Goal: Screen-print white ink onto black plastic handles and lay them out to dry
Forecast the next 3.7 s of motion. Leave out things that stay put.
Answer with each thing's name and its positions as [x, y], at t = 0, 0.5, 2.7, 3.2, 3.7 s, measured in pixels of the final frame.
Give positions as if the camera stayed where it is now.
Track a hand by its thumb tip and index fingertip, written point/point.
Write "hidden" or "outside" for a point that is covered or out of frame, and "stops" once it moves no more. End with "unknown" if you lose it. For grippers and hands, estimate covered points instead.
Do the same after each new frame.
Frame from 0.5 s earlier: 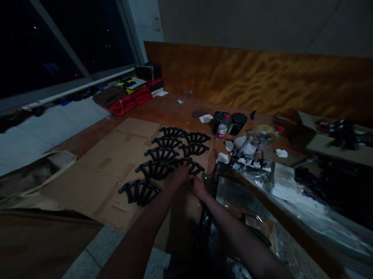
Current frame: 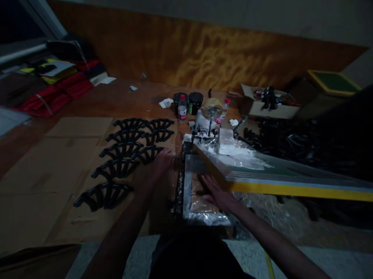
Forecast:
aluminium screen-printing frame with yellow edge: [262, 169] [238, 194] [215, 154] [237, 155] [220, 189]
black plastic handle: [205, 185] hidden [161, 187] [161, 193] [162, 199]
black plastic handle: hidden hidden [265, 184] [213, 191] hidden
left hand: [173, 153]/[174, 150] [197, 177]/[200, 177] [165, 192]/[163, 192] [185, 157]/[187, 159] [194, 190]/[194, 182]

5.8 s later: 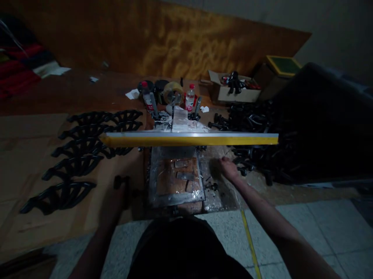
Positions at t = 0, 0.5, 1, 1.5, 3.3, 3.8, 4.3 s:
aluminium screen-printing frame with yellow edge: [188, 136] [188, 136] [189, 170] [184, 170] [185, 142] [185, 142] [192, 170]
small ink-covered squeegee: [180, 119] [180, 119] [180, 119] [177, 169] [182, 120] stops
black plastic handle: [220, 164] [191, 164] hidden hidden hidden hidden [100, 202]
black plastic handle: hidden hidden hidden hidden [235, 158] [186, 167] hidden
right hand: [219, 167]/[214, 165] [201, 162]/[197, 157] unknown

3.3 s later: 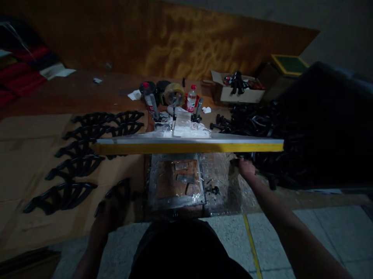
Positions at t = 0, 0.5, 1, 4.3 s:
aluminium screen-printing frame with yellow edge: [186, 143] [186, 143] [193, 172] [196, 172]
black plastic handle: [237, 163] [187, 171] hidden [94, 210]
right hand: [239, 164]/[239, 162] [197, 169]/[189, 165] unknown

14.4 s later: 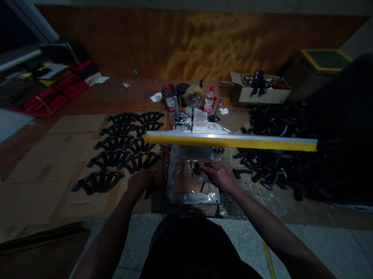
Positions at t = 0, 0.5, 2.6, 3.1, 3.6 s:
aluminium screen-printing frame with yellow edge: [219, 139] [207, 172] [223, 139] [223, 139] [205, 173]
black plastic handle: [150, 188] [144, 182] stops
black plastic handle: [201, 170] hidden [142, 177] [142, 193] [136, 189]
black plastic handle: [242, 173] hidden [230, 168] [197, 172] hidden
left hand: [157, 169]/[155, 174] [168, 162]/[174, 161] [156, 181]/[157, 180] [152, 169]/[152, 173] [168, 166]/[175, 164]
right hand: [210, 171]/[203, 167] [228, 149]/[225, 148] [229, 173]/[223, 169] [205, 172]/[198, 168] [229, 150]/[225, 147]

